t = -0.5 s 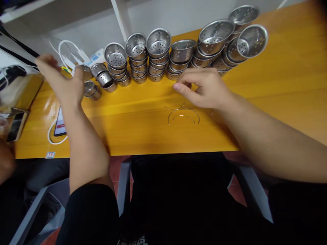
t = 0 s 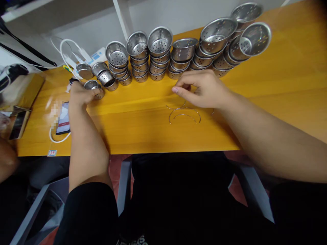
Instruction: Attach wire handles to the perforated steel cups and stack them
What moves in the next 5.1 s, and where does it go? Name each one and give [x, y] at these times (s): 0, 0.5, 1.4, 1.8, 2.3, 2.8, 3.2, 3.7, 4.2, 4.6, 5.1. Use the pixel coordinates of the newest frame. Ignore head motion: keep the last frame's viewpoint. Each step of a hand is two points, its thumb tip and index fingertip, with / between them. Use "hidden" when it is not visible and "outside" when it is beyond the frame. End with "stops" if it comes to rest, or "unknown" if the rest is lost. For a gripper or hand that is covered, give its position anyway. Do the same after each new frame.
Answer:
perforated steel cup: [91, 86] [71, 67] [157, 87] [158, 88] [157, 87] [157, 87] [158, 93] [163, 98] [154, 84] [155, 85] [163, 86]
curved wire handle: [185, 109] [185, 109] [177, 111] [178, 110] [178, 107] [179, 93] [177, 78] [175, 88] [180, 84] [177, 76] [173, 80]
left hand: [100, 96]/[95, 88] [87, 70]/[61, 64] [165, 101]/[157, 79] [166, 101]/[158, 81] [166, 102]/[158, 80] [166, 103]/[158, 80] [167, 111]/[162, 84] [169, 113]/[167, 91] [163, 97]/[154, 70] [166, 97]/[155, 75] [173, 96]/[162, 73]
right hand: [169, 90]/[173, 96] [174, 107]/[177, 104] [181, 110]/[182, 110] [184, 108]/[184, 109] [184, 107]/[187, 105] [178, 99]/[173, 94] [172, 82]/[178, 80] [163, 94]/[166, 90] [170, 91]/[177, 82] [168, 78]/[172, 78] [165, 79]/[168, 82]

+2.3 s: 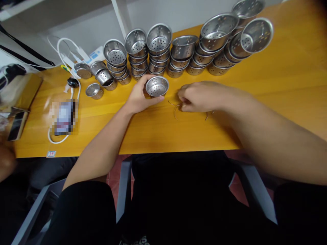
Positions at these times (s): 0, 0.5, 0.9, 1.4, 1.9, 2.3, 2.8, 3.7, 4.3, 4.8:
perforated steel cup: [157, 86] [157, 86] [157, 92] [162, 97] [153, 83] [154, 84] [163, 85] [162, 89] [163, 90] [160, 88]
curved wire handle: [178, 106] [179, 92] [177, 77] [175, 87] [180, 83] [177, 74] [173, 79] [169, 87] [168, 89] [163, 88]
left hand: [166, 101]/[157, 79] [166, 102]/[157, 79] [167, 110]/[162, 83] [169, 113]/[166, 90] [163, 96]/[154, 69] [165, 96]/[155, 74] [173, 95]/[162, 71] [173, 98]/[167, 84] [172, 104]/[167, 82] [167, 99]/[162, 78]
right hand: [184, 106]/[187, 104] [178, 98]/[173, 93] [171, 80]/[178, 78] [163, 93]/[166, 89] [170, 90]/[177, 81] [168, 77]/[172, 77] [165, 77]/[168, 81] [165, 93]/[173, 86] [161, 98]/[174, 90] [165, 92]/[168, 90]

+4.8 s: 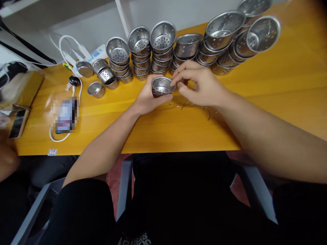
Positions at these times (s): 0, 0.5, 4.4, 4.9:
perforated steel cup: [162, 86] [164, 87] [254, 62] [254, 62]
perforated steel cup: [96, 89] [96, 89] [159, 87] [159, 86]
right hand: [168, 91]/[170, 89] [167, 100]/[161, 95] [216, 100]/[221, 103] [211, 96]/[214, 94]

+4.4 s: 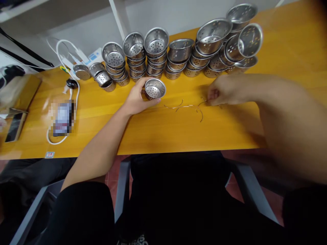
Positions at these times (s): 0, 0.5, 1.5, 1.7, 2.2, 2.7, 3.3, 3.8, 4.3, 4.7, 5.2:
perforated steel cup: [154, 89] [155, 89] [152, 88] [151, 88] [155, 85] [155, 87] [160, 87] [161, 87] [157, 88] stops
curved wire handle: [204, 102] [199, 100] [179, 73] [171, 74] [166, 77] [164, 81] [165, 79] [165, 82] [161, 88] stops
left hand: [160, 102]/[155, 80] [162, 102]/[156, 79] [162, 102]/[155, 80] [163, 100]/[154, 79] [163, 97]/[153, 73] [166, 103]/[155, 78] [169, 103]/[160, 74] [168, 105]/[162, 77] [163, 101]/[162, 81] [164, 99]/[160, 81] [163, 101]/[159, 79]
right hand: [211, 102]/[215, 104] [205, 97]/[208, 96] [164, 69]/[173, 69] [160, 73]/[170, 76] [156, 79]/[164, 80] [155, 82]/[165, 84] [157, 79]/[163, 82] [154, 80]/[163, 80] [157, 97]/[163, 88] [156, 97]/[164, 89] [153, 98]/[163, 91]

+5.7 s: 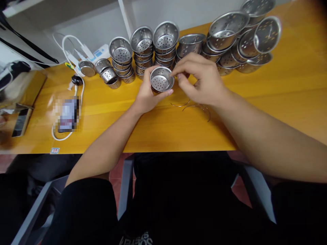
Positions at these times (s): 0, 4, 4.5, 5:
perforated steel cup: [161, 80] [280, 48] stops
perforated steel cup: [258, 8] hidden hidden [215, 77]
left hand: [169, 90]/[160, 66] [164, 97]/[166, 84] [164, 97]/[166, 84] [166, 99]/[167, 85]

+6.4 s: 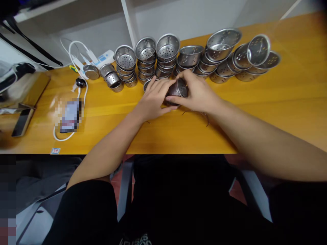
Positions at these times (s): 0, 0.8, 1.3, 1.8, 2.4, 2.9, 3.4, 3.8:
perforated steel cup: [181, 88] [189, 92] [188, 91] [188, 91] [188, 91] [188, 91] [188, 91] hidden
perforated steel cup: [173, 94] [169, 97] [163, 94] [161, 83] [156, 80] [157, 81] [166, 85] [169, 88]
curved wire handle: hidden [197, 110] [198, 110] [195, 111] [204, 106] [188, 83] [180, 77] [178, 87]
left hand: [177, 109]/[177, 83] [167, 106]/[161, 104] [165, 102]/[166, 82] [166, 93]/[156, 58] [165, 90]/[154, 66] [171, 89]/[161, 63] [173, 92]/[170, 70] [177, 105]/[169, 75]
right hand: [163, 100]/[168, 79] [178, 104]/[177, 85] [202, 112]/[207, 112] [194, 113]/[200, 111] [197, 103]/[197, 99] [176, 81]/[183, 81] [171, 76]/[172, 69] [166, 82]/[171, 82]

